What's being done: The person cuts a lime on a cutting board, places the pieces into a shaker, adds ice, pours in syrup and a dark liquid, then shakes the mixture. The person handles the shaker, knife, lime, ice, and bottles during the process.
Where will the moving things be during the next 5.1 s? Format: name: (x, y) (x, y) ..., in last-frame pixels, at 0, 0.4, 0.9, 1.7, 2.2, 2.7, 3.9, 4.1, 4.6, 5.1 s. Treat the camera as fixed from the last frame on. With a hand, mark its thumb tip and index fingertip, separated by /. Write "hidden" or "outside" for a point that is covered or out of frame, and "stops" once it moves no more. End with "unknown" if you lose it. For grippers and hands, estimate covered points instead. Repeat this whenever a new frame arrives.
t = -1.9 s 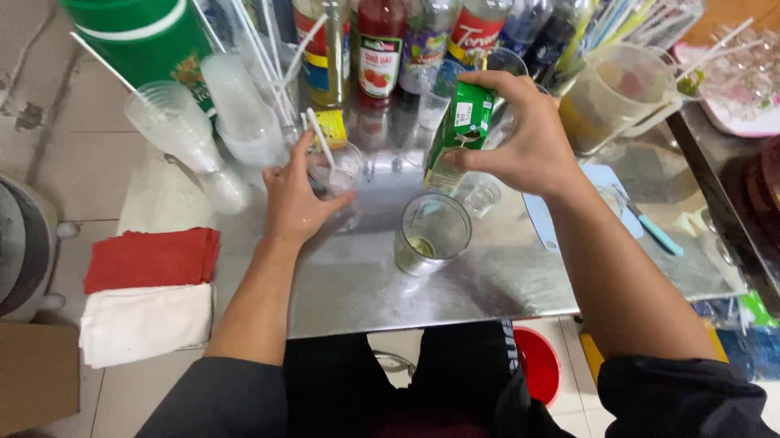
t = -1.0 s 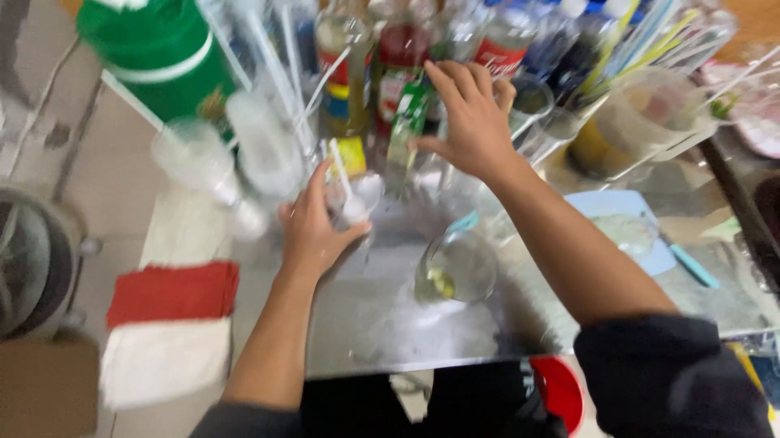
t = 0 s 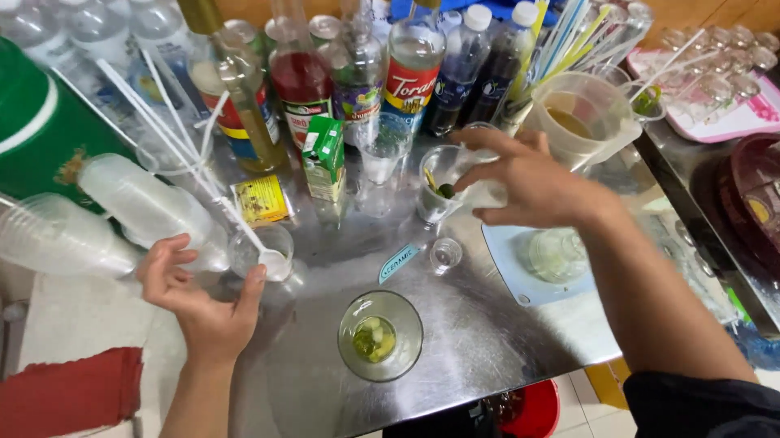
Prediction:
small green lime: (446, 191) (451, 190) (459, 171) (573, 323) (526, 296) hidden (517, 280) (529, 267) (537, 269) (540, 266)
knife with teal handle: (623, 258) (623, 258) (623, 258) (623, 258) (623, 258) (623, 258) (615, 255) (604, 257) (566, 283) (558, 289)
clear domed shaker lid: (555, 255) (555, 255) (555, 255) (555, 255) (565, 252) (457, 285) (352, 330) stops
left hand: (255, 266)/(173, 252) (249, 265)/(171, 256) (235, 273)/(162, 273) (565, 353)/(583, 323) (525, 308)/(536, 288) (536, 307)/(533, 277) (511, 290)/(518, 275) (521, 274)/(528, 264) (540, 277)/(547, 267) (542, 270)/(545, 261)
right hand: (472, 216)/(452, 192) (466, 199)/(472, 189) (462, 185)/(456, 165) (568, 337)/(581, 311) (545, 275)/(586, 212) (463, 346)/(468, 227) (619, 273)/(626, 251) (609, 275)/(612, 257) (579, 314)/(567, 277) (568, 311)/(565, 290)

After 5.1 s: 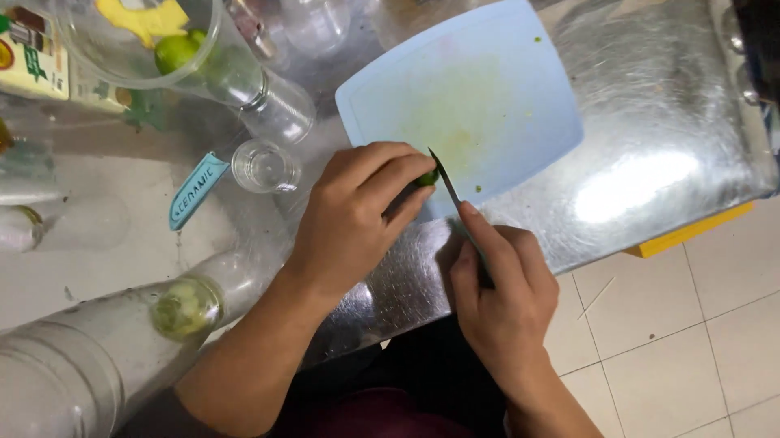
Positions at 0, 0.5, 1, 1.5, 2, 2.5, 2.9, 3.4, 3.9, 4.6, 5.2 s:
knife with teal handle: (458, 209) (445, 201) (438, 183) (474, 217) (461, 216) (457, 210) (455, 209) (454, 214) (457, 220) (450, 208) (459, 209)
right hand: (476, 237)/(469, 210) (466, 229)/(451, 209) (459, 214)/(444, 189) (482, 236)/(488, 202) (473, 236)/(467, 200) (470, 231)/(464, 195) (463, 233)/(458, 194) (461, 237)/(460, 204) (463, 243)/(459, 206) (454, 227)/(452, 190) (466, 231)/(464, 195)

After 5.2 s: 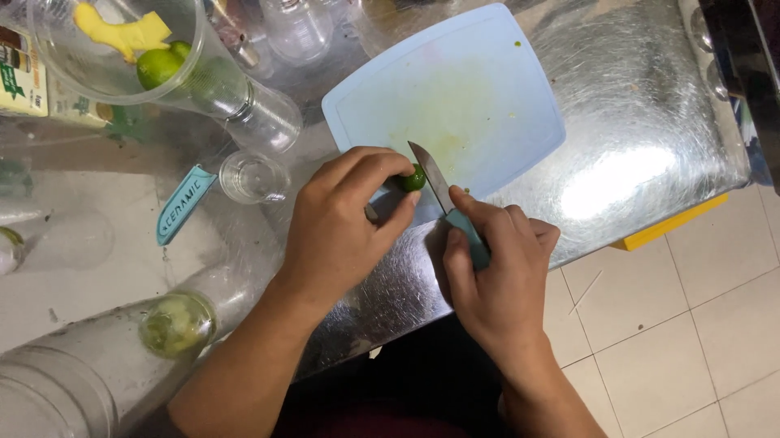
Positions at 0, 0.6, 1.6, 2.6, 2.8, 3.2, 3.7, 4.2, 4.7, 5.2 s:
small green lime: (412, 179) (413, 180) (417, 173) (414, 175) (416, 175) (414, 174) (415, 175) (416, 173) (411, 173) (398, 155)
knife with teal handle: (451, 212) (449, 221) (446, 222) (450, 232) (456, 243) (441, 224) (440, 229) (418, 197) (417, 233) (488, 185)
left hand: (411, 188)/(410, 175) (418, 194)/(412, 175) (417, 189)/(418, 162) (415, 188)/(411, 170) (413, 191)/(411, 170) (414, 189)/(411, 171) (414, 191)/(412, 166) (414, 189)/(413, 162) (414, 188)/(406, 165) (394, 181)/(391, 138)
right hand: (458, 233)/(455, 197) (456, 244)/(454, 212) (455, 244)/(457, 216) (460, 246)/(446, 218) (465, 257)/(455, 232) (449, 233)/(438, 207) (459, 248)/(450, 221) (445, 222)/(434, 197) (455, 249)/(444, 224) (499, 178)/(500, 138)

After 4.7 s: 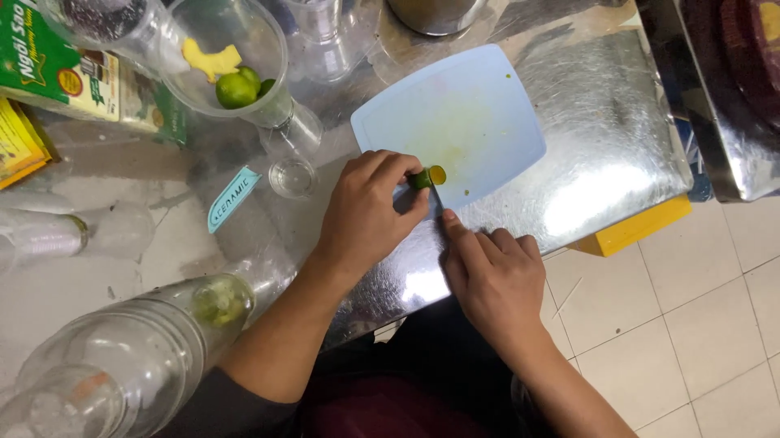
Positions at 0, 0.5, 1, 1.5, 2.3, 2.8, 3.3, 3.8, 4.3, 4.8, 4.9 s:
small green lime: (419, 179) (409, 163) stops
lime slice: (436, 175) (436, 175) (435, 178) (445, 174) (466, 166) (467, 154) (467, 145) (448, 176) (195, 309) (9, 373) (34, 357)
knife with teal handle: (442, 213) (488, 163) (462, 139) (440, 197) stops
clear domed shaker lid: (97, 380) (97, 380) (97, 380) (97, 380) (116, 360) (120, 341) (129, 330) (142, 337) (173, 309) (152, 339) (133, 352)
left hand: (425, 190)/(421, 170) (410, 183)/(410, 148) (404, 185)/(412, 154) (413, 395)/(428, 393) outside/(50, 377) (162, 433)/(77, 365) (173, 429)/(67, 335) (189, 437)/(86, 352) (208, 403)/(55, 316) outside/(54, 325) outside/(50, 342)
right hand: (459, 239)/(450, 219) (493, 183)/(495, 151) (428, 186)/(427, 168) (454, 190)/(444, 164) (475, 182)/(468, 139) (465, 171)/(474, 148) (483, 155)/(476, 132) (458, 174)/(449, 157) (208, 315)/(198, 298) (12, 384)/outside (46, 366)/(9, 361)

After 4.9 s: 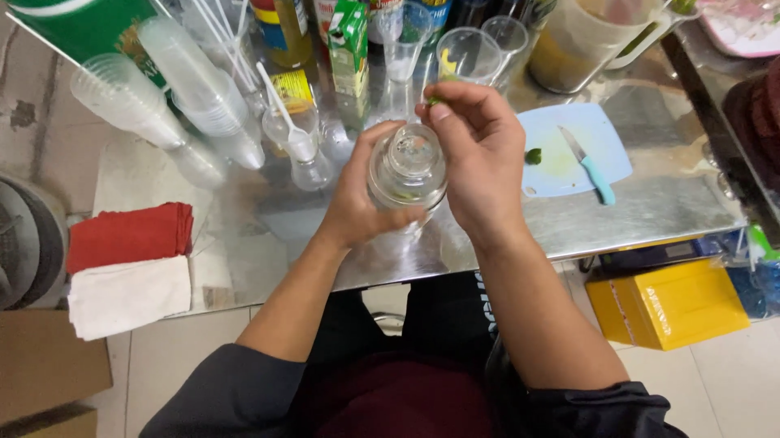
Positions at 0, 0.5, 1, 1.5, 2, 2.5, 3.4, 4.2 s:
lime slice: (434, 102) (435, 152) (412, 160) (401, 163) (404, 160) stops
clear domed shaker lid: (408, 164) (308, 84) (330, 123) (333, 124) (339, 125) stops
left hand: (425, 212)/(401, 125) (298, 124)/(302, 57) (316, 155)/(323, 89) (324, 149)/(332, 92) (329, 153)/(331, 89) (328, 154)/(328, 89) (332, 152)/(330, 86) (336, 150)/(332, 87)
right hand: (434, 109)/(438, 92) (433, 163)/(439, 148) (405, 177)/(406, 156) (400, 165)/(402, 163) (406, 164)/(405, 164) (403, 163)/(403, 165) (404, 167)/(404, 149) (405, 160)/(404, 155)

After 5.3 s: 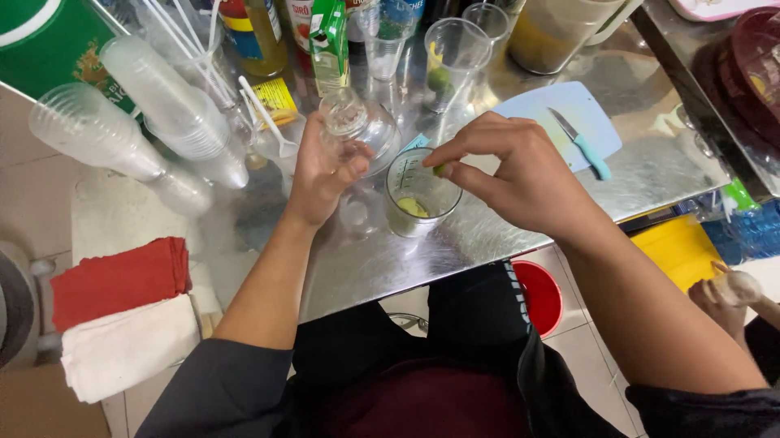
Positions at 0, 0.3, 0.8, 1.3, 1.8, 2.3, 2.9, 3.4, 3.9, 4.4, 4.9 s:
lime slice: (441, 169) (438, 168) (449, 165) (638, 137) (652, 163) (635, 157) (557, 126) (449, 151) (458, 156) (441, 179) hidden
clear domed shaker lid: (358, 131) (344, 119) (378, 110) (564, 44) (585, 99) (578, 103) (572, 106) stops
left hand: (363, 158)/(345, 106) (344, 152)/(332, 94) (399, 149)/(358, 69) (575, 99)/outside (571, 133)/(590, 81) (574, 134)/(587, 79) (550, 136)/(557, 127) (441, 163)/(446, 145) (448, 161)/(457, 155) (425, 178)/(435, 168) (349, 223)/(340, 187)
right hand: (445, 169)/(424, 164) (432, 179)/(424, 163) (451, 172)/(449, 158) (638, 142)/(654, 127) (645, 170)/(656, 154) (628, 167)/(641, 152) (544, 134)/(555, 122) (442, 165)/(451, 150) (461, 162)/(461, 154) (453, 179)/(449, 167) (541, 178)/(543, 157)

